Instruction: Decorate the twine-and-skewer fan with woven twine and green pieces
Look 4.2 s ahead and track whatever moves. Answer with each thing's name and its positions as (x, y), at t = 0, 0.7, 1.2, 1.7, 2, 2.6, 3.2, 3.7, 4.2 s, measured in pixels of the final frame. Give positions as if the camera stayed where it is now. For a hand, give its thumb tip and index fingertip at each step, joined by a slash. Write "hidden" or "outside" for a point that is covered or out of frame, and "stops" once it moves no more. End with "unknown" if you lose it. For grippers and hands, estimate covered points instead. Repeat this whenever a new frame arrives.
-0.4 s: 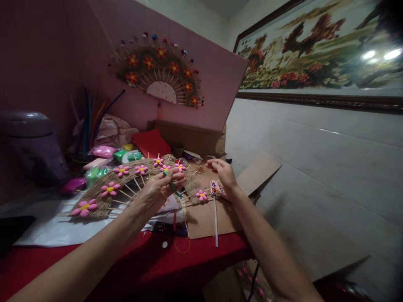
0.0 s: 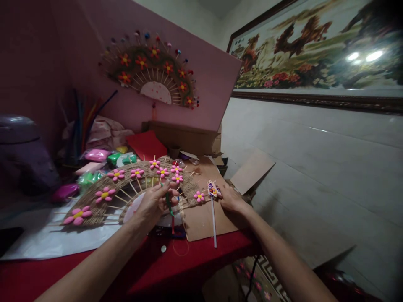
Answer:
green clay strip: (170, 200) (170, 206) (169, 207) stops
floral-patterned hot glue gun: (215, 190) (228, 179) (221, 184) (217, 186) (214, 186) (209, 192) (207, 193) (206, 196) (206, 197)
left hand: (173, 183)/(176, 184) (172, 184)/(178, 190) stops
right hand: (220, 196)/(215, 185) (221, 187)/(227, 197) (217, 190)/(220, 201) (211, 192)/(216, 204) (209, 194)/(217, 204) (205, 202)/(213, 209) (204, 206)/(213, 212) (202, 209)/(206, 213) (203, 209)/(206, 214)

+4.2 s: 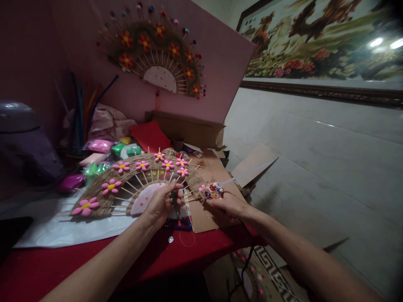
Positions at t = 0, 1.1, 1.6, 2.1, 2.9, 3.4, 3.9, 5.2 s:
floral-patterned hot glue gun: (213, 191) (213, 191) (213, 188) (211, 185) (212, 179) (214, 177) (215, 176) (213, 173)
right hand: (209, 203)/(212, 207) (209, 203)/(214, 208) (209, 200)/(216, 205) (204, 194)/(212, 200) (205, 188)/(214, 193) (207, 186)/(216, 191) (210, 184)/(217, 190) (207, 181)/(217, 186)

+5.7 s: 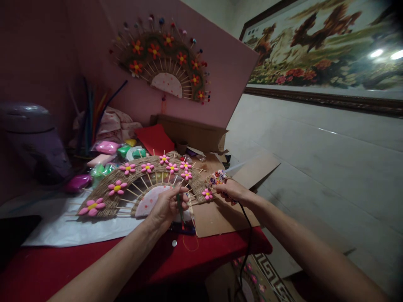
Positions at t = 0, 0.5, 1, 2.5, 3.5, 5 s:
floral-patterned hot glue gun: (219, 178) (219, 178) (218, 177) (211, 173) (211, 171) (207, 169)
right hand: (212, 186)/(220, 191) (213, 187)/(222, 193) (210, 184)/(220, 191) (206, 180)/(214, 186) (205, 178)/(212, 183) (201, 177)/(208, 182)

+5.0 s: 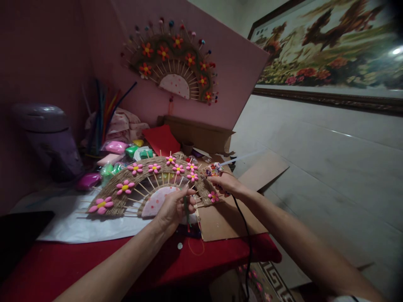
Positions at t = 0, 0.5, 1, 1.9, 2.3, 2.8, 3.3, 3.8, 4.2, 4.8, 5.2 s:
floral-patterned hot glue gun: (214, 171) (214, 171) (215, 172) (214, 174) (214, 176) (214, 179) (214, 180) (213, 181) (214, 182) (220, 179) (226, 173)
right hand: (208, 179)/(215, 184) (208, 179)/(215, 183) (208, 179)/(213, 184) (207, 182)/(216, 187) (208, 183)/(216, 189) (208, 186)/(214, 194) (207, 189)/(213, 196) (207, 189)/(211, 196) (207, 189)/(212, 196) (211, 185)/(214, 192) (218, 175)/(219, 181)

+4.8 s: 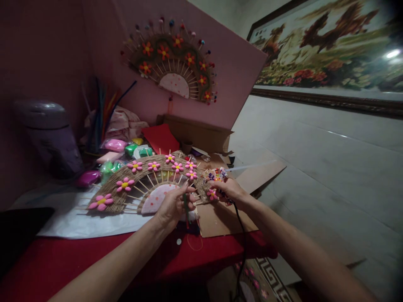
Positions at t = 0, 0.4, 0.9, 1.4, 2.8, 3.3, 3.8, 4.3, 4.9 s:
green clay strip: (186, 207) (186, 207) (187, 206) (187, 206) hidden hidden (198, 190) (199, 195) (194, 197)
floral-patterned hot glue gun: (218, 177) (224, 170) (231, 180) (230, 189) (236, 193) stops
left hand: (189, 186)/(195, 190) (189, 185)/(195, 191) (189, 186)/(195, 191) (189, 186)/(195, 190) (188, 183)/(198, 176) (188, 180)/(192, 169) (207, 196)/(206, 186) (195, 184)/(189, 189) (195, 183)/(194, 183)
right hand: (210, 182)/(212, 189) (217, 173)/(217, 179) (228, 187)/(230, 186) (233, 196)/(229, 185) (193, 194)/(196, 168) unknown

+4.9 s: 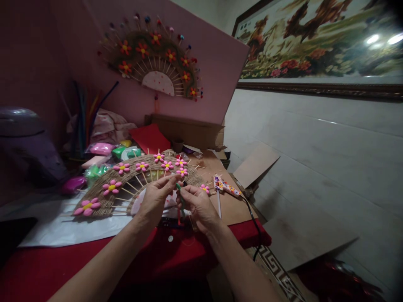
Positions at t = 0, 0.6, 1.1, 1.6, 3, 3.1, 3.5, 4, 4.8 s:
green clay strip: (180, 193) (186, 200) (187, 203) (188, 204) (194, 199) (194, 200) (195, 202) (197, 207) (199, 205)
left hand: (180, 179)/(181, 180) (186, 187)/(186, 191) (186, 188)/(183, 197) (183, 184)/(182, 186) (188, 187)/(186, 188) (188, 186)/(185, 193) (187, 189)/(186, 191) (191, 191)/(190, 187) (191, 195)/(189, 192)
right hand: (180, 189)/(179, 195) (185, 188)/(181, 196) (182, 191)/(179, 199) (184, 193)/(183, 200) (191, 189)/(190, 194) (190, 189)/(189, 195) (190, 187)/(189, 198) (190, 189)/(192, 195) (189, 193)/(191, 196)

